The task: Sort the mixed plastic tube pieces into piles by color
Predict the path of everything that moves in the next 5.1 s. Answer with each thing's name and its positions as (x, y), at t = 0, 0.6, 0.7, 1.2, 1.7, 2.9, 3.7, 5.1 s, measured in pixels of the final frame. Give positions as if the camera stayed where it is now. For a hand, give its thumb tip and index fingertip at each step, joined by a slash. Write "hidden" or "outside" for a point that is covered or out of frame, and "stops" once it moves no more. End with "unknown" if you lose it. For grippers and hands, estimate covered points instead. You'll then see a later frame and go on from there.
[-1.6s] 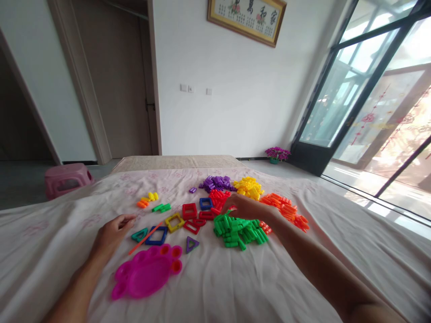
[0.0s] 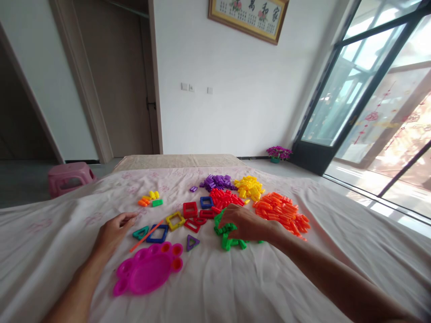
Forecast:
green tube piece: (157, 204) (157, 204) (153, 203) (177, 205) hidden hidden hidden hidden
yellow tube piece: (155, 195) (155, 195) (155, 195) (155, 195) (155, 195) hidden (239, 182) hidden
yellow tube piece: (146, 198) (146, 198) (146, 198) (146, 198) (146, 198) (146, 198) (146, 198) (190, 183)
right hand: (228, 236)/(219, 231) (164, 206)/(159, 202) (157, 207)/(155, 203) (179, 211)/(175, 201) (248, 237)/(244, 223) (154, 201)/(149, 200) (238, 184)/(235, 176) (196, 190)/(189, 188)

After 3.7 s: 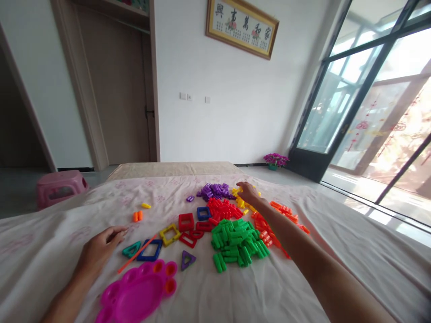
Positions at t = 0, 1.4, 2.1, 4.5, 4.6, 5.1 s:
yellow tube piece: (146, 205) (187, 193) hidden hidden hidden hidden
red square magnetic tile stack: (186, 222) (186, 222) (186, 222) (189, 220) (190, 218) (189, 203)
right hand: (237, 193)/(233, 185) (193, 199)/(186, 198) (205, 198)/(198, 195) (199, 291)/(186, 299) (198, 293)/(187, 301) (194, 298)/(186, 304)

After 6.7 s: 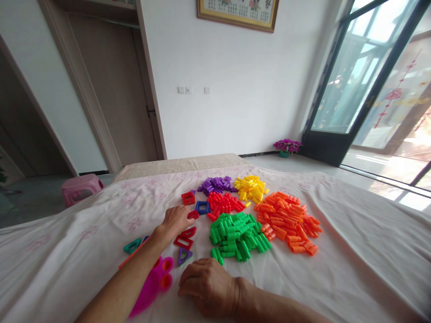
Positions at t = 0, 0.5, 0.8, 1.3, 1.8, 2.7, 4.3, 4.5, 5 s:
red semicircle magnetic tile: (189, 231) (189, 231) (191, 230) (177, 212) (173, 209) stops
red and yellow rectangular magnetic tile: (183, 242) (183, 242) (183, 242) (183, 242) (183, 242) (187, 243) (193, 234) stops
yellow square magnetic tile: (169, 233) (169, 233) (169, 233) (169, 233) (169, 233) (169, 233) (169, 233) (169, 233) (168, 214)
left hand: (191, 219)/(188, 217) (186, 215)/(185, 209) (193, 232)/(192, 225) (181, 209)/(181, 210) (174, 214)/(175, 207) (183, 242)/(186, 238) (199, 209)/(199, 196) (177, 219)/(177, 211) (165, 216)/(168, 213)

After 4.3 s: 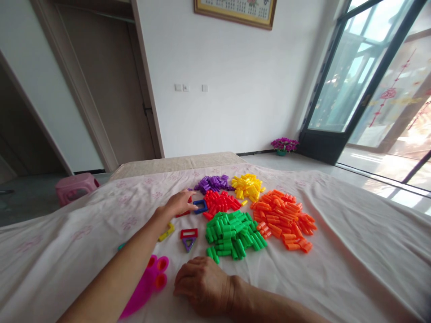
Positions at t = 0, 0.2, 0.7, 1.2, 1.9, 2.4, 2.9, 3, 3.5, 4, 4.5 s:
yellow square magnetic tile: (166, 231) (166, 231) (164, 213) (159, 197) (170, 198) stops
blue square magnetic tile: (144, 246) (144, 246) (144, 246) (144, 246) (144, 246) (144, 246) (144, 244) (146, 240) (162, 224) stops
left hand: (195, 208)/(196, 195) (173, 218)/(173, 210) (161, 215)/(164, 212) (161, 205)/(161, 194) (152, 211)/(156, 204) (138, 247)/(151, 230) (137, 256)/(150, 238) (138, 248)/(152, 233) (175, 218)/(176, 209) (187, 220)/(187, 215) (171, 209)/(175, 208)

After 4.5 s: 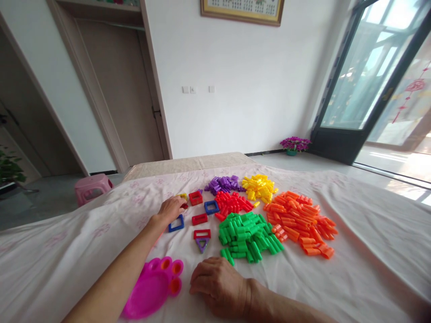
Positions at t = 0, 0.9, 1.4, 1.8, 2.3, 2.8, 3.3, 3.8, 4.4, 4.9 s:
red semicircle magnetic tile: (183, 205) hidden hidden (165, 214) stops
blue square magnetic tile: (176, 223) (179, 218) (184, 212) (181, 213) (183, 210) (207, 205) stops
thin orange stick: (158, 238) (158, 238) (158, 238) (158, 238) (158, 238) (158, 238) (158, 238) (158, 238) (156, 243) (164, 246)
left hand: (184, 210)/(187, 208) (177, 224)/(182, 214) (178, 216)/(178, 205) (139, 227)/(140, 224) (131, 232)/(135, 228) (133, 233)/(138, 229) (133, 234)/(138, 229) (132, 233)/(138, 229) (131, 232)/(136, 228) (142, 254)/(149, 242)
right hand: (201, 293)/(192, 297) (202, 292)/(191, 297) (207, 276)/(192, 279) (198, 208)/(193, 206) (187, 213)/(181, 204) (211, 212)/(203, 199) (214, 213)/(204, 200) (213, 211)/(202, 194) (159, 240)/(158, 240) (172, 241)/(172, 243)

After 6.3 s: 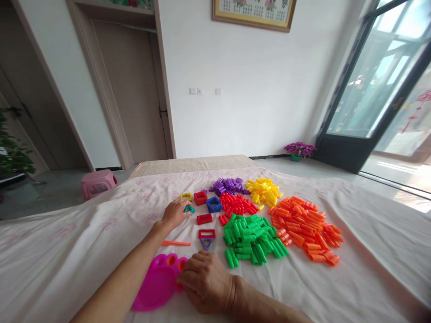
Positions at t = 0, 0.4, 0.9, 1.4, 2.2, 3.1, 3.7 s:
red and yellow rectangular magnetic tile: (207, 233) (207, 233) (192, 245) (190, 249) (199, 249) (203, 228) (202, 217)
purple triangle magnetic tile: (207, 243) (202, 240) (196, 235) (204, 222) (184, 225) (176, 226) (177, 226)
left hand: (190, 213)/(193, 206) (179, 217)/(182, 213) (196, 226)/(199, 239) (200, 231)/(199, 231) (183, 223)/(183, 220) (171, 234)/(176, 226) (172, 233)/(175, 227)
right hand: (188, 289)/(184, 287) (208, 249)/(204, 244) (202, 235)/(195, 232) (208, 227)/(205, 221) (197, 253)/(195, 232) (208, 231)/(203, 223) (209, 217)/(200, 212)

